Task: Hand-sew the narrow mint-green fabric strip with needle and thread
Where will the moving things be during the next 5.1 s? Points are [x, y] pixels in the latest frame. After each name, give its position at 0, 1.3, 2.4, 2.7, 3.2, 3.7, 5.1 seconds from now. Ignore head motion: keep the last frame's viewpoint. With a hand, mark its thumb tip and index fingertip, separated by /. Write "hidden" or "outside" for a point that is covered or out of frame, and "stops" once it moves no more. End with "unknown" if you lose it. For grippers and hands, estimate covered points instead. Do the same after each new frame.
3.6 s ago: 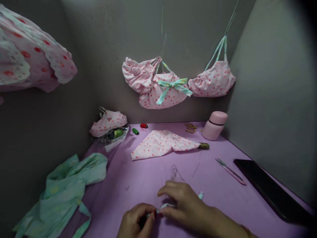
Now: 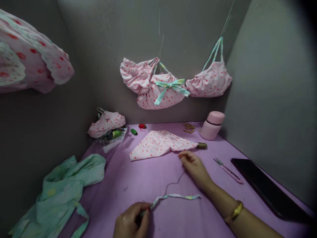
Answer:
narrow mint-green fabric strip: [163, 197] [153, 210] [151, 206] [151, 205] [154, 202] [151, 207] [153, 211]
needle with dark thread: [177, 181] [172, 176] stops
right hand: [182, 159]/[183, 156] [155, 207]/[153, 209] [156, 206]/[149, 211] [155, 206]/[149, 212] [156, 207]/[149, 201] [154, 207]/[148, 209] [152, 202]/[153, 211]

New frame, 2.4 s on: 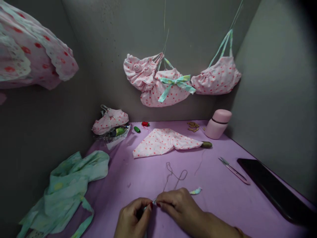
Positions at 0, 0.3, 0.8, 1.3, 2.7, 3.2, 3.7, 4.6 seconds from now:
needle with dark thread: [174, 177] [175, 176] [175, 176] [175, 176] [175, 176] [191, 172] [179, 169] [175, 172]
right hand: [159, 203]/[153, 208] [159, 204]/[152, 209] [159, 204]/[152, 198] [157, 204]/[151, 206] [155, 200]/[157, 209] [206, 144]/[209, 146] [160, 195]/[161, 203] [158, 208]/[157, 210]

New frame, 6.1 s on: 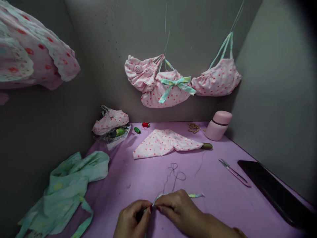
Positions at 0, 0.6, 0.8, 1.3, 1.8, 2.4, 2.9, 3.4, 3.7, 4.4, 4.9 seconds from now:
narrow mint-green fabric strip: [158, 199] [154, 206] [154, 207] [154, 207] [157, 204] [158, 207] [164, 193] [157, 202] [163, 195] [164, 195] [156, 206]
needle with dark thread: [175, 175] [175, 176] [175, 175] [175, 175] [175, 176] [176, 175] [189, 174] [176, 171] [165, 179] [168, 174] [174, 174]
right hand: [159, 208]/[152, 215] [158, 207]/[153, 215] [158, 208]/[154, 216] [159, 208]/[155, 217] [152, 205]/[147, 195] [155, 199]/[157, 203] [209, 145]/[213, 150] [159, 196]/[159, 203] [168, 176]/[167, 182] [171, 173]/[169, 173] [159, 202]/[157, 209]

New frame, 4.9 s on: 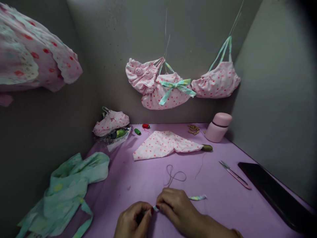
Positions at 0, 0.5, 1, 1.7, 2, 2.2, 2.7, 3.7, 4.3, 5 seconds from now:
narrow mint-green fabric strip: [156, 208] [154, 206] [155, 203] [153, 208] [156, 206] [157, 206] [162, 195] [164, 200] [154, 209] [155, 204]
right hand: [160, 204]/[157, 211] [160, 208]/[155, 215] [160, 208]/[153, 215] [159, 209]/[156, 218] [154, 205]/[148, 200] [157, 195]/[154, 200] [174, 167]/[175, 168] [173, 169]/[173, 175] [157, 208]/[154, 210] [161, 200]/[158, 209]

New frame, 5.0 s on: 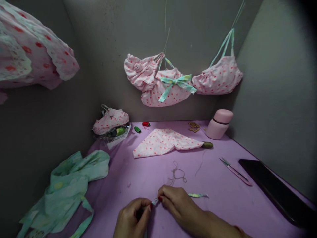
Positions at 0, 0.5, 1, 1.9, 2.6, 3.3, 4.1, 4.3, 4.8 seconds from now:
narrow mint-green fabric strip: [155, 201] [154, 202] [154, 204] [156, 207] [165, 192] [165, 194] [155, 204] [155, 204] [153, 202]
needle with dark thread: [177, 175] [177, 176] [177, 177] [176, 176] [188, 176] [165, 181] [178, 174] stops
right hand: [161, 197]/[158, 205] [159, 204]/[154, 209] [159, 205]/[152, 209] [157, 197]/[155, 203] [205, 146]/[207, 147] [170, 172]/[171, 179] [156, 203]/[155, 208] [157, 199]/[156, 204] [159, 205]/[154, 212]

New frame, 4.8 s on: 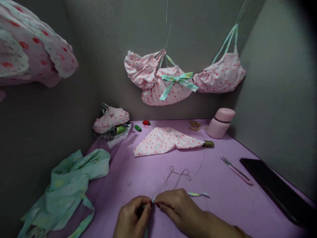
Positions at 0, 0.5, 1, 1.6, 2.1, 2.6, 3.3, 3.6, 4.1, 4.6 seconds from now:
narrow mint-green fabric strip: [154, 200] [154, 198] [154, 204] [157, 199] [158, 200] [159, 203] [163, 190] [159, 197] [166, 190] [163, 199]
needle with dark thread: [177, 174] [178, 174] [177, 174] [177, 174] [179, 173] [179, 174] [178, 180] [176, 168] [177, 165] [171, 174]
left hand: [150, 202]/[154, 205] [150, 203]/[153, 205] [149, 204]/[152, 206] [155, 206]/[155, 207] [154, 207]/[156, 206] [158, 211]/[160, 211] [152, 203]/[154, 208] [150, 202]/[154, 207] [150, 202]/[153, 207] [149, 199]/[152, 205]
right hand: [160, 204]/[154, 211] [160, 204]/[154, 210] [159, 205]/[153, 211] [158, 203]/[150, 195] [159, 189]/[157, 199] [158, 192]/[160, 198] [180, 164]/[181, 161] [163, 189]/[163, 197] [184, 155]/[184, 156] [173, 200]/[178, 205]

